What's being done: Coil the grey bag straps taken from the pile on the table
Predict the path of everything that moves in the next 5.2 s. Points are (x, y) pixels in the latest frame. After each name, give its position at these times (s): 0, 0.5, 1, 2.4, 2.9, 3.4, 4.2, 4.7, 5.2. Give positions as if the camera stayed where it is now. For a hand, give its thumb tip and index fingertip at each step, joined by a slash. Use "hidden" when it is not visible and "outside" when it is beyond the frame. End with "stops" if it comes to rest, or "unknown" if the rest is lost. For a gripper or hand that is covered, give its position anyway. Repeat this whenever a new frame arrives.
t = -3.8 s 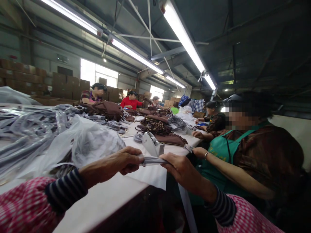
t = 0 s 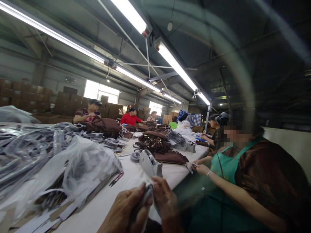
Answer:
grey plastic-sleeved bag strap: (147, 192) (130, 197) (136, 200) (130, 185) (113, 208) (117, 212) (121, 214) (122, 210) (121, 197)
left hand: (146, 175)/(148, 201) (139, 217)/(135, 214) (139, 179)/(133, 209) (138, 207)/(132, 203) (107, 226)/(110, 220) (118, 219)/outside (118, 222)/(108, 230) (121, 215)/(113, 220) (120, 196)/(107, 224)
right hand: (154, 184)/(150, 183) (153, 214)/(151, 226) (149, 197)/(144, 185) (141, 196)/(139, 215) (154, 211)/(151, 204) (147, 206)/(149, 211) (130, 211)/(132, 222) (122, 205)/(134, 215) (139, 203)/(137, 175)

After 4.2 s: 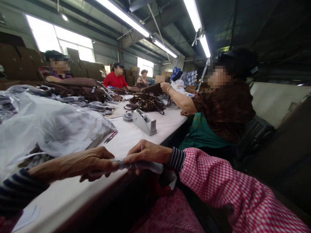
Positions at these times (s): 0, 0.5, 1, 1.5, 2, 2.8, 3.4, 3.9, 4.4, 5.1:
grey plastic-sleeved bag strap: (116, 164) (116, 161) (112, 152) (105, 145) (110, 138) (93, 150) (90, 156) (73, 175) (70, 175) (100, 162)
left hand: (115, 169)/(106, 176) (115, 165)/(110, 169) (110, 152)/(103, 173) (104, 126)/(107, 152) (103, 126)/(116, 132) (78, 133)/(88, 148) (76, 145)/(89, 151) (89, 154)/(88, 165) unknown
right hand: (123, 163)/(128, 169) (115, 158)/(130, 163) (133, 154)/(128, 132) (130, 147)/(132, 154) (109, 153)/(109, 158) (111, 159)/(110, 163) (100, 165)/(106, 156) (61, 206)/(79, 182) (65, 201)/(79, 190) (111, 170)/(106, 162)

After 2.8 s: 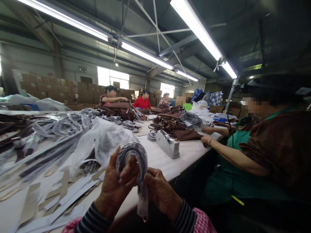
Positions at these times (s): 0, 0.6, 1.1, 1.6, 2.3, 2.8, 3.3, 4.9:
grey plastic-sleeved bag strap: (132, 164) (127, 169) (116, 183) (114, 183) (130, 178) (126, 177) (125, 181) hidden
left hand: (124, 148)/(132, 162) (117, 158)/(128, 164) (127, 168)/(124, 178) unknown
right hand: (144, 176)/(141, 180) (135, 180)/(138, 173) (110, 209)/(119, 192) (110, 205)/(118, 200) (137, 188)/(134, 178) (129, 189)/(131, 191) (128, 188)/(131, 190) (124, 132)/(132, 137)

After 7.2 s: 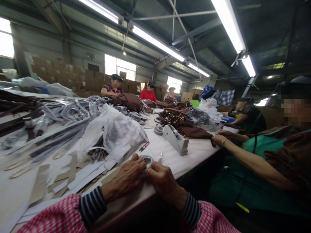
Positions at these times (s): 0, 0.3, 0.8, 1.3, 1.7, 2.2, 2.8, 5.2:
grey plastic-sleeved bag strap: (146, 163) (144, 163) (141, 166) (140, 167) (143, 163) (144, 162) (141, 162) (141, 152)
left hand: (146, 173)/(143, 178) (140, 172)/(148, 159) unknown
right hand: (149, 173)/(148, 179) (148, 172)/(147, 173) (143, 173)/(144, 165) (141, 173)/(145, 169) (143, 168)/(145, 168) (148, 166)/(146, 169) (149, 163)/(147, 162) (189, 148)/(192, 149)

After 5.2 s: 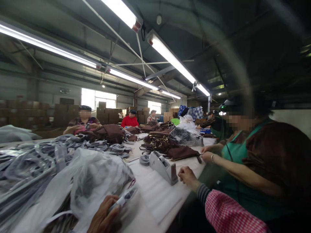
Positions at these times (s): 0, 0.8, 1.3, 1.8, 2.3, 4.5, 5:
grey plastic-sleeved bag strap: (123, 199) (119, 202) (117, 201) (123, 200) (126, 215) hidden hidden
grey plastic-sleeved bag strap: hidden hidden hidden hidden hidden (156, 177) (120, 218)
white paper band strip: (121, 203) (117, 207) (115, 206) (115, 203) hidden hidden hidden
left hand: (119, 201)/(120, 210) (119, 207)/(120, 209) (116, 209)/(117, 207) (115, 199)/(117, 209) (128, 220)/(127, 222) unknown
right hand: (177, 176)/(180, 176) (119, 201)/(125, 209) (116, 202)/(123, 209) (118, 198)/(119, 219) (136, 214)/(129, 216) (166, 188)/(156, 197) unknown

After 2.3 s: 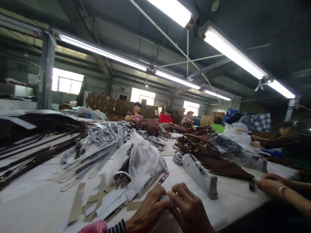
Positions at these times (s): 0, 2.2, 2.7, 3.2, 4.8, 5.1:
grey plastic-sleeved bag strap: hidden (202, 178) (159, 197) outside outside outside
right hand: (173, 202)/(168, 200) (215, 193)/(200, 197) unknown

